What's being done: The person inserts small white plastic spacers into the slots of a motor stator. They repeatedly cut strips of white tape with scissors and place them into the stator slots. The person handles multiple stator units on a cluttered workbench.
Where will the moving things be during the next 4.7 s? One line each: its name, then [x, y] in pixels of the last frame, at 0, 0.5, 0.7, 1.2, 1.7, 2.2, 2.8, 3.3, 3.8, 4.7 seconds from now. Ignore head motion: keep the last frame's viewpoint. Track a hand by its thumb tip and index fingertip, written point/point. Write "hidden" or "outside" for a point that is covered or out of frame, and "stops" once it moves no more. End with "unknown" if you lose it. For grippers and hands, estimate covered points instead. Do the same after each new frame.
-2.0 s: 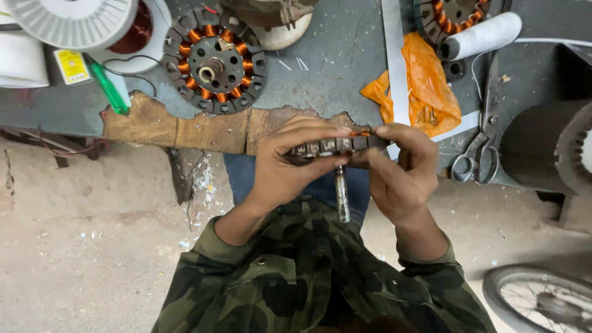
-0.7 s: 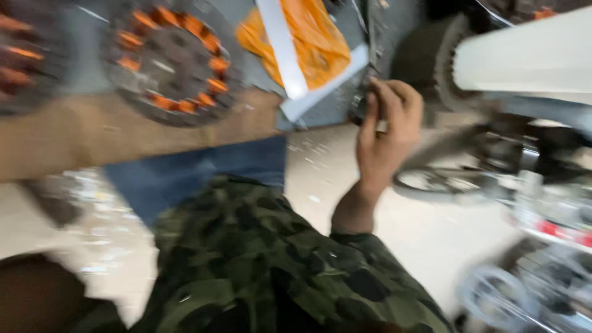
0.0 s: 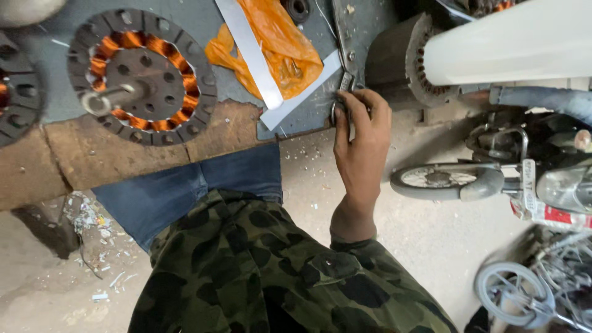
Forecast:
large metal scissors: [348, 67] [353, 64] [365, 88] [401, 124] [287, 63] [421, 77] [408, 126] [291, 179] [292, 169] [294, 162]
short white strip: [302, 92] [302, 92] [302, 92] [327, 90] [295, 124] [311, 107] [298, 94] [293, 87] [290, 86] [284, 90]
orange plastic bag: [273, 51] [273, 51] [273, 51] [273, 51] [281, 18] [284, 10] stops
right hand: [341, 111]/[343, 93] [343, 113]/[355, 72] [349, 128]/[362, 98] [348, 139]/[380, 112] [267, 90]/[293, 52] [358, 86]/[402, 60] [376, 161]/[392, 125] [291, 219]/[282, 170] [295, 208]/[283, 156] [297, 200]/[283, 149]

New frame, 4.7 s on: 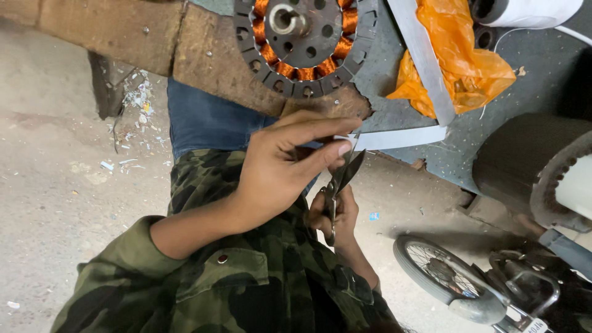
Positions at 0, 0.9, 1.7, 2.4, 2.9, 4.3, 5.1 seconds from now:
copper-wound stator with shaft: [305, 30] [305, 30] [305, 30] [293, 1] [281, 116] [288, 126] [286, 126]
large metal scissors: [334, 187] [410, 167] [421, 79] stops
short white strip: [393, 139] [378, 112] stops
small white spacer piece: hidden hidden [264, 102] [295, 131] [317, 152] [313, 139] hidden
left hand: [340, 150]/[350, 124] [311, 143]/[325, 127] [250, 108]/[251, 83] outside [266, 142]/[286, 70] [298, 133]/[310, 93] [286, 155]/[308, 112]
right hand: [311, 218]/[330, 164] [366, 194]/[414, 152] [276, 106]/[278, 92] [309, 61]/[318, 48] [305, 161]/[325, 164] [302, 141]/[312, 138] [313, 167]/[304, 145]

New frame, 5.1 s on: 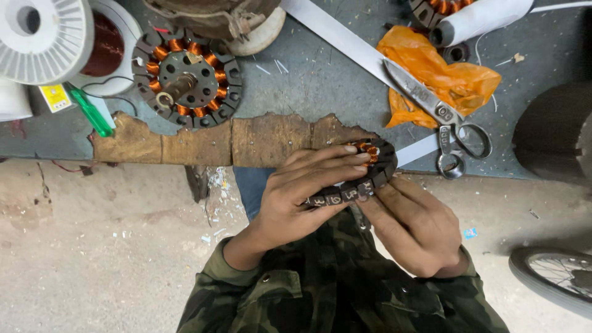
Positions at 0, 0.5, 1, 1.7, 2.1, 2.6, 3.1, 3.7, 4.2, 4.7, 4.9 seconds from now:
copper-wound stator with shaft: [348, 176] [344, 182] [343, 183] [349, 197] [348, 195] [349, 193] [348, 194] [350, 182] [348, 172] [344, 192] [344, 193]
left hand: [354, 203]/[360, 170] [348, 209]/[356, 176] [346, 214]/[354, 175] [351, 222]/[346, 189] [349, 223]/[343, 186] [348, 215]/[346, 187] [355, 225]/[345, 183] [358, 213]/[344, 159] [358, 204]/[339, 154] [349, 218]/[339, 181] [343, 216]/[340, 187]
right hand: [379, 206]/[365, 193] [373, 214]/[362, 201] [357, 210]/[379, 191] [351, 203]/[369, 193] [348, 210]/[366, 191] [350, 205]/[369, 189] [355, 201]/[370, 184] [354, 208]/[376, 197] [352, 190]/[373, 186] [342, 222]/[376, 190] [338, 222]/[378, 205]

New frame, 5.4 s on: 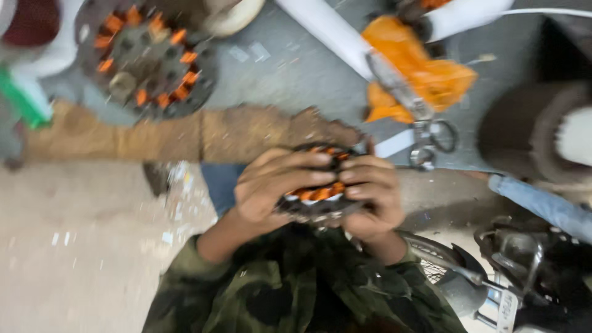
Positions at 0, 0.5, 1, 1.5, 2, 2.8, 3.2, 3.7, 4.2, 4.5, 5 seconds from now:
copper-wound stator with shaft: [319, 183] [306, 182] [312, 146] [307, 153] [297, 138] [303, 103] stops
large metal scissors: [418, 108] [418, 108] [418, 108] [418, 108] [418, 108] [411, 131] [450, 157] [415, 208] [362, 207] [365, 200] [370, 196]
short white strip: [394, 144] [394, 144] [394, 144] [394, 144] [394, 144] [394, 144] [391, 170] [414, 150] [417, 157] [423, 150] [432, 140]
left hand: [327, 204]/[320, 172] [326, 206]/[304, 168] [309, 172]/[303, 125] [314, 179]/[316, 148] [299, 160]/[295, 122] [318, 202]/[334, 197] [338, 188]/[356, 182] [370, 170]/[367, 148] [379, 163]/[377, 140] [383, 158]/[383, 136] [388, 155]/[389, 137]
right hand: [335, 210]/[351, 189] [331, 196]/[339, 178] [342, 150]/[352, 156] [330, 157]/[337, 162] [325, 155]/[328, 152] [422, 179]/[428, 148] [453, 197]/[475, 164] [378, 230]/[396, 200] [349, 245]/[355, 187] [348, 226]/[361, 178] [354, 223]/[363, 176]

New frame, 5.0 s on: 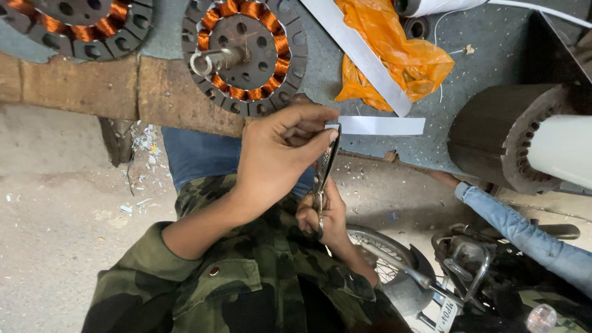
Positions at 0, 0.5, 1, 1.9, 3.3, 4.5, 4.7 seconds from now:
copper-wound stator with shaft: [244, 52] [244, 52] [244, 52] [244, 52] [222, 65] [232, 137] [234, 133]
large metal scissors: [320, 185] [323, 187] [319, 187] [372, 85] [358, 83] stops
small white spacer piece: [331, 128] [327, 133] [321, 139] [272, 141] [320, 124] [249, 165] [249, 159]
left hand: [331, 136]/[335, 116] [327, 141]/[327, 101] [323, 146]/[323, 108] [263, 143]/[274, 126] [211, 78]/[191, 13] [221, 167]/[230, 126] [225, 159]/[235, 122]
right hand: [300, 212]/[317, 163] [301, 215]/[323, 164] [294, 212]/[323, 162] [369, 136]/[390, 76] [316, 127]/[334, 115] [254, 168]/[257, 164] [250, 179]/[244, 162]

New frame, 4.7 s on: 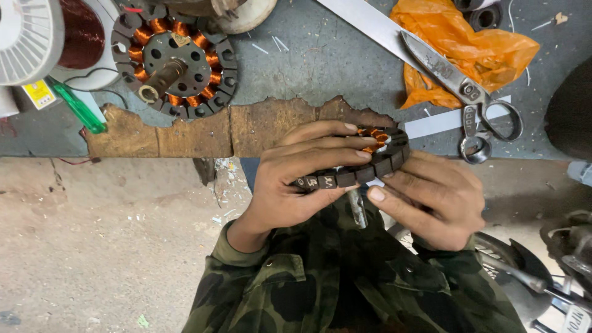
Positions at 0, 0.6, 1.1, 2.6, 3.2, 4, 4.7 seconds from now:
copper-wound stator with shaft: [352, 160] [357, 162] [354, 160] [366, 182] [364, 178] [353, 91] [353, 92]
large metal scissors: [470, 91] [470, 91] [470, 91] [470, 91] [470, 91] [481, 104] [568, 158]
short white strip: [453, 119] [453, 119] [453, 119] [453, 119] [453, 119] [453, 119] [460, 154]
left hand: [353, 186]/[362, 154] [356, 186]/[362, 153] [355, 185]/[360, 152] [366, 208]/[368, 191] [368, 210]/[365, 180] [351, 83]/[331, 56] [392, 184]/[421, 167]
right hand: [374, 201]/[375, 189] [368, 182]/[369, 180] [370, 185]/[368, 177] [366, 202]/[388, 182] [378, 184]/[388, 169] [501, 155]/[512, 113] [535, 198]/[591, 169]

